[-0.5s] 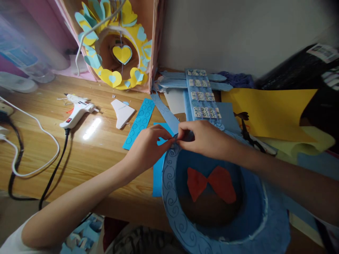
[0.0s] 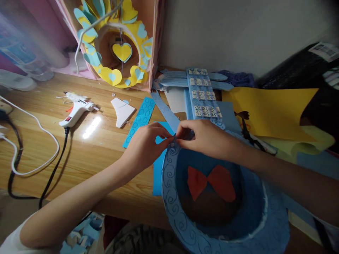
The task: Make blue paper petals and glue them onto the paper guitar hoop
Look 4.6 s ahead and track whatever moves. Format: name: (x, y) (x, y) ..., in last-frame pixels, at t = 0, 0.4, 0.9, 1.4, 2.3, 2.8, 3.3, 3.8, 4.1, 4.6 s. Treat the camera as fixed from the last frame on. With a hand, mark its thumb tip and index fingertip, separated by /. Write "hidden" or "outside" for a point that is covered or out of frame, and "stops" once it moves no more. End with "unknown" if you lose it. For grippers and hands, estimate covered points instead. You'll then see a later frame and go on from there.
small blue paper petal: (175, 136) (175, 137) (175, 140) (174, 140) (174, 140) (174, 140) (175, 139) (175, 139) (176, 138) (174, 144)
left hand: (172, 138)/(174, 141) (172, 139)/(174, 142) (170, 150)/(159, 160) (168, 146)/(161, 156) (168, 146)/(159, 157) (168, 146)/(158, 156) (167, 145)/(160, 155) (169, 143)/(159, 153) (172, 138)/(162, 155) (167, 148)/(168, 131)
right hand: (179, 140)/(179, 141) (177, 139)/(181, 143) (185, 145)/(180, 147) (185, 148)/(178, 146) (186, 147)/(180, 147) (183, 149)/(179, 148) (184, 153)/(182, 150) (183, 153)/(180, 150) (187, 148)/(182, 146) (181, 153)/(177, 150)

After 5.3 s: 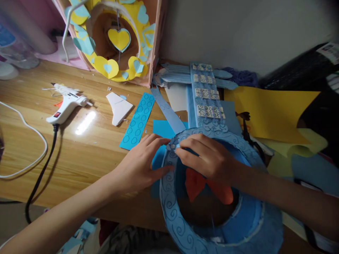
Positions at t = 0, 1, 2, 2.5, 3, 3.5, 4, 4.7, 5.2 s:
small blue paper petal: (174, 143) (176, 142) (177, 142) (176, 141) (178, 137) (177, 137) (175, 138) stops
left hand: (172, 166)/(174, 145) (168, 155)/(165, 150) (171, 145)/(167, 151) (169, 144)/(164, 151) (173, 137)/(176, 140) (170, 137)/(176, 135) (171, 138)/(174, 136) (174, 140)/(171, 144) (173, 140)/(170, 142)
right hand: (184, 155)/(177, 153) (185, 154)/(185, 150) (178, 143)/(180, 148) (179, 142)/(181, 148) (180, 140)/(180, 140) (178, 136)/(178, 141) (177, 137)/(177, 142) (180, 141)/(178, 144) (180, 142)/(176, 143)

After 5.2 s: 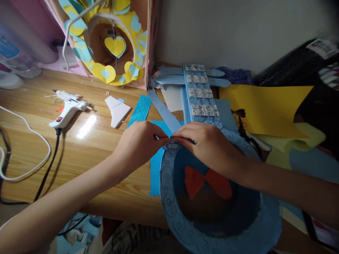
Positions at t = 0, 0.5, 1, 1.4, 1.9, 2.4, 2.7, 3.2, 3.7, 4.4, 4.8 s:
left hand: (169, 139)/(166, 141) (167, 139)/(166, 141) (167, 137)/(165, 141) (168, 140)/(164, 142) (168, 139)/(165, 141) (167, 137)/(165, 140) (165, 135)/(163, 140) (168, 174)/(162, 163) (166, 170)/(162, 159) stops

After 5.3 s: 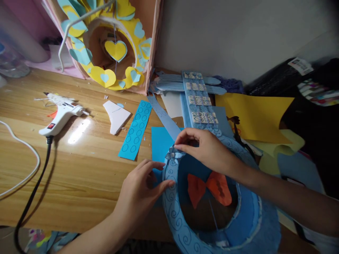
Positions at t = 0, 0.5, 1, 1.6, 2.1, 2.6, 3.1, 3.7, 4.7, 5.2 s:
right hand: (175, 146)/(176, 145) (176, 145)/(173, 147) (176, 148)/(172, 147) (172, 148)/(173, 147) (173, 146)/(174, 148) (175, 148)/(173, 147) (175, 150)/(173, 150) (176, 148)/(172, 148) (187, 157)/(178, 158) (189, 165)/(180, 164)

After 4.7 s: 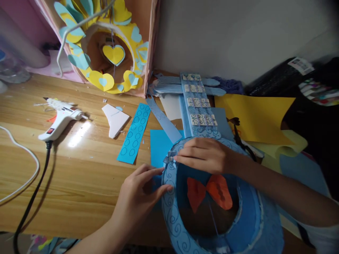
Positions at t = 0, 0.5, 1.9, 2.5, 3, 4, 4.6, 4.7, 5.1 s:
right hand: (186, 161)/(176, 162) (187, 170)/(178, 168) (176, 153)/(173, 154) (174, 155)/(173, 154) (174, 155)/(173, 155) (167, 149)/(171, 154) (171, 153)/(171, 153) (172, 153)/(171, 153) (171, 156)/(169, 158)

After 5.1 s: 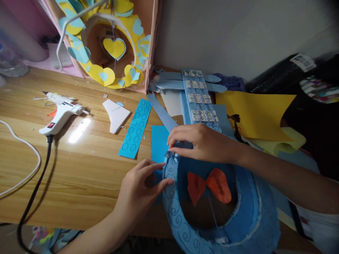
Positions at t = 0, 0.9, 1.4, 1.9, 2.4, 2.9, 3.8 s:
left hand: (171, 181)/(168, 167) (171, 180)/(167, 167) (171, 180)/(167, 167) (171, 181)/(167, 167) (171, 181)/(167, 167) (171, 181)/(167, 167) (160, 168)/(162, 164)
right hand: (173, 150)/(171, 152) (172, 152)/(170, 154) (169, 150)/(167, 149) (167, 150)/(167, 150) (168, 147)/(166, 149) (171, 143)/(169, 143) (184, 147)/(182, 149)

